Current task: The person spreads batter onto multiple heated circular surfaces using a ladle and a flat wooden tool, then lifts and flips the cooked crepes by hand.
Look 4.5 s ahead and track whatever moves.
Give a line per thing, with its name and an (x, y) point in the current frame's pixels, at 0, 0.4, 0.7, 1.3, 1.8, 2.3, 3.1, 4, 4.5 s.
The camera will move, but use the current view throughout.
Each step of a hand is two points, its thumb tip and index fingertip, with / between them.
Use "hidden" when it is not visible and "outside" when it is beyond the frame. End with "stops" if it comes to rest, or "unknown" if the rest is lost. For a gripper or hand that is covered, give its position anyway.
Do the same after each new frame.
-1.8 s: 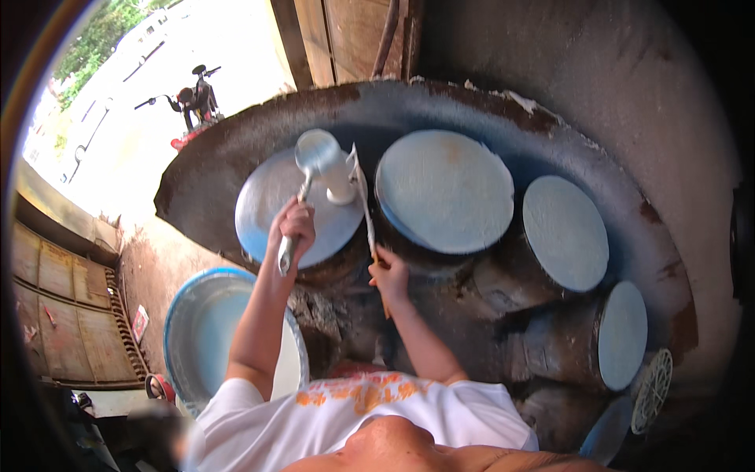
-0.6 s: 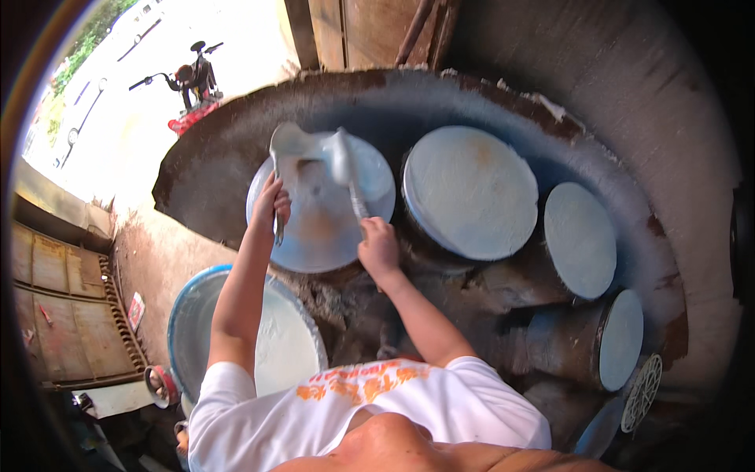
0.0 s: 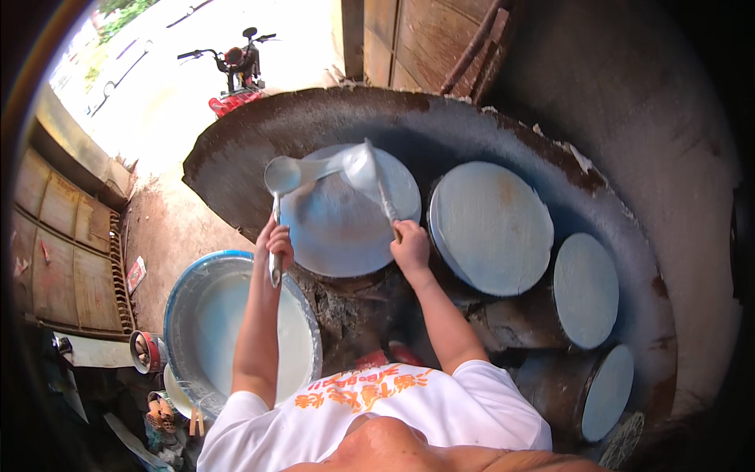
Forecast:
metal ladle: (277, 208) (277, 220) (307, 230) (305, 252) (269, 242) (282, 264) (213, 300) (226, 319) (334, 258)
flat wooden spreader stick: (385, 195) (351, 196) (351, 183) (333, 205) (335, 214) (346, 197) (275, 245) (378, 280) (409, 263)
left hand: (272, 215)/(270, 233) (272, 258)/(283, 284) (299, 250)/(306, 272) (300, 285)/(307, 306) (265, 278)/(276, 302) (275, 278)/(280, 296) (207, 297)/(206, 319) (229, 307)/(221, 329) (318, 254)/(306, 278)
right hand: (400, 235)/(397, 224) (388, 225)/(378, 214) (385, 209)/(374, 201) (379, 223)/(369, 218) (388, 219)/(379, 217) (398, 210)/(382, 200) (277, 262)/(276, 258) (381, 308)/(384, 293) (422, 293)/(417, 279)

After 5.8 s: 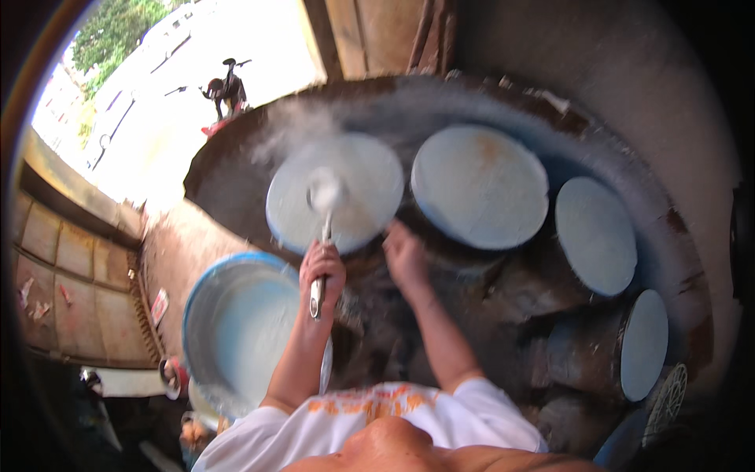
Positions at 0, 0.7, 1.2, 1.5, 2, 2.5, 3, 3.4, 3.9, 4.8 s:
metal ladle: (327, 230) (288, 326) (320, 311) stops
flat wooden spreader stick: hidden (458, 266) (544, 148) (559, 144) (559, 132) (567, 135) (530, 81) (546, 79) (691, 294) hidden
cooked crepe with a brown spot: (480, 186) (480, 186) (489, 187) (486, 187) (490, 188) (519, 170) (551, 148) (551, 162) (658, 319) hidden
left hand: (313, 238)/(308, 259) (287, 318)/(292, 317) (427, 183)/(408, 162) (422, 177)/(404, 165) (415, 172)/(411, 179) (447, 160)/(441, 165) (450, 185)/(445, 188) (430, 194)/(427, 192) (606, 212)/(602, 208) unknown
right hand: (388, 238)/(389, 220) (462, 306)/(468, 292) (541, 204)/(550, 204) (560, 200)/(565, 201) (563, 187)/(567, 188) (574, 188)/(577, 189) (551, 123)/(555, 114) (576, 143)/(584, 135) (646, 360)/(649, 360) unknown

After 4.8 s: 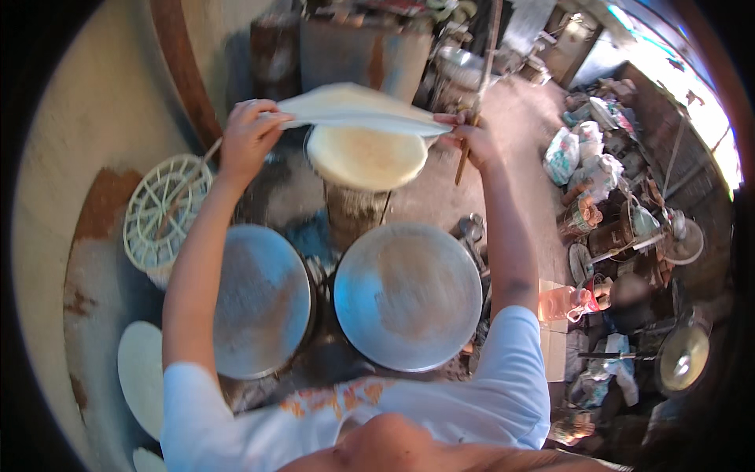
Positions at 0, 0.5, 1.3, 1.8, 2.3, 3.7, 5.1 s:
flat wooden spreader stick: (481, 94) (418, 123) outside (244, 424) (246, 425) outside hidden
cooked crepe with a brown spot: (360, 112) (364, 141) (365, 155) (365, 165) stops
left hand: (281, 125)/(287, 116) (292, 187)/(295, 181) outside outside outside outside unknown
right hand: (453, 128)/(456, 120) (413, 166)/(409, 161) (331, 465)/(323, 465) (241, 416)/(242, 409) (245, 423)/(242, 414) outside outside

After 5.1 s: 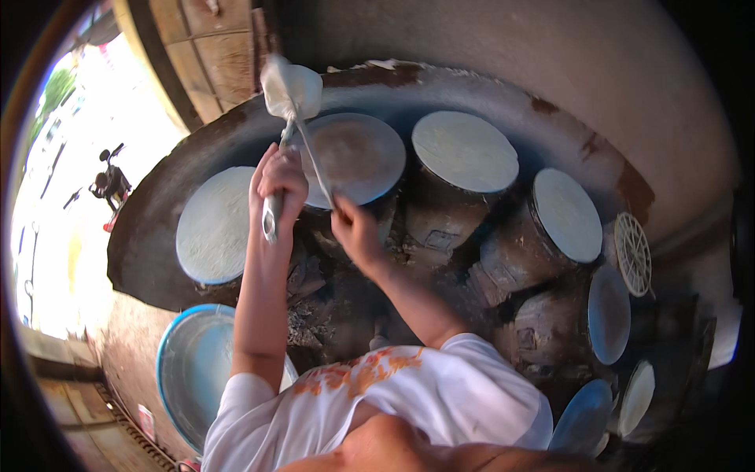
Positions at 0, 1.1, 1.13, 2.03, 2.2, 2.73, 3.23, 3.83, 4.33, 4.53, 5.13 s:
metal ladle: (285, 139) (325, 126) (326, 130) (288, 152) (291, 148) (319, 126) (325, 123) (328, 154) (314, 173) (315, 170) (243, 201)
flat wooden spreader stick: (311, 159) (398, 162) (400, 166) (385, 143) (363, 137) (367, 125) (348, 123) (323, 159) (351, 161) (348, 157) (301, 219)
left hand: (269, 150)/(263, 171) (335, 137)/(329, 127) (332, 143)/(326, 133) (296, 170)/(287, 157) (284, 165)/(286, 164) (306, 151)/(318, 164) (312, 157)/(330, 171) (311, 182)/(321, 193) (300, 205)/(310, 217) (300, 192)/(308, 204) (242, 221)/(241, 247)
right hand: (337, 221)/(337, 204) (406, 202)/(404, 189) (410, 209)/(408, 194) (404, 173)/(400, 164) (386, 167)/(380, 159) (392, 146)/(384, 141) (379, 137)/(369, 134) (354, 148)/(343, 147) (401, 149)/(389, 149) (391, 156)/(381, 153) (300, 229)/(301, 231)

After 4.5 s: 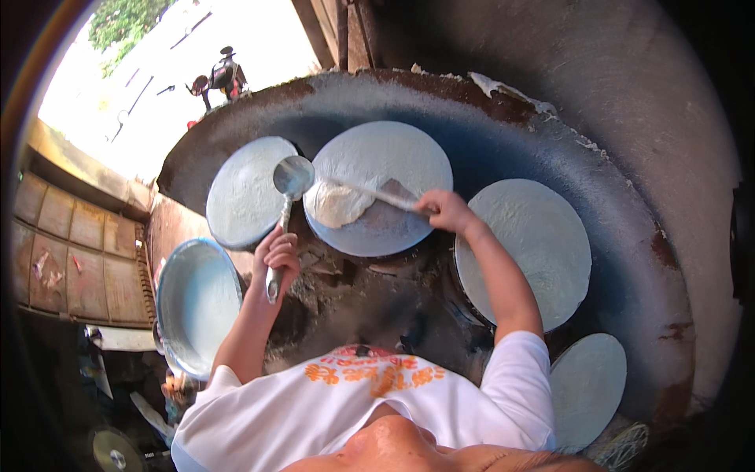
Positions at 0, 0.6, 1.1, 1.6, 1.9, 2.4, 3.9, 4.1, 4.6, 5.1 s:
metal ladle: (284, 218) (203, 227) (206, 239) (243, 233) (286, 216) (347, 194) (217, 423) outside outside outside
flat wooden spreader stick: (380, 195) (312, 227) (313, 244) (397, 252) (390, 277) (451, 245) (301, 316) (362, 454) outside outside
left hand: (278, 225)/(272, 245) (202, 240)/(194, 260) (206, 246)/(198, 264) (242, 241)/(232, 253) (279, 225)/(263, 241) (315, 212)/(299, 230) (198, 404)/(187, 410) outside outside outside
right hand: (431, 218)/(423, 208) (306, 236)/(309, 237) (313, 255)/(318, 250) (390, 271)/(397, 263) (388, 318)/(393, 307) (440, 286)/(451, 274) (318, 344)/(318, 332) (330, 462)/(347, 457) outside outside

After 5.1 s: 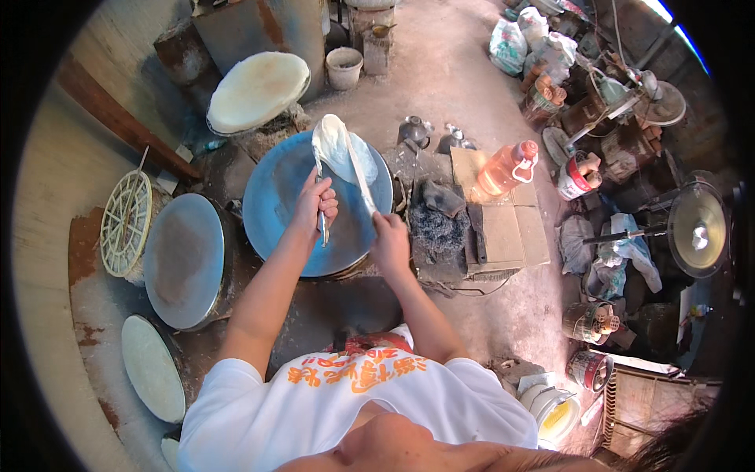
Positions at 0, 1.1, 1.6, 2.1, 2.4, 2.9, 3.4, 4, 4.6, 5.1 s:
metal ladle: (320, 175) (258, 215) (244, 216) (255, 257) (272, 286) (276, 292) (294, 304) (188, 346) (118, 416) (222, 307)
flat wooden spreader stick: (365, 191) (363, 170) (310, 185) (313, 192) (315, 201) (300, 200) (348, 231) (301, 282) (344, 278) (358, 280)
left hand: (330, 183)/(324, 168) (270, 232)/(261, 214) (250, 255)/(262, 273) (277, 274)/(259, 260) (302, 301)/(275, 293) (300, 302)/(274, 294) (321, 328)/(293, 310) (212, 378)/(195, 344) (188, 466)/(173, 435) (249, 354)/(220, 316)
right hand: (381, 239)/(379, 218) (390, 216)/(384, 203) (356, 200)/(343, 193) (363, 187)/(349, 183) (363, 189)/(348, 190) (356, 186)/(340, 184) (406, 228)/(393, 224) (308, 309)/(309, 299) (357, 307)/(354, 291) (382, 306)/(378, 291)

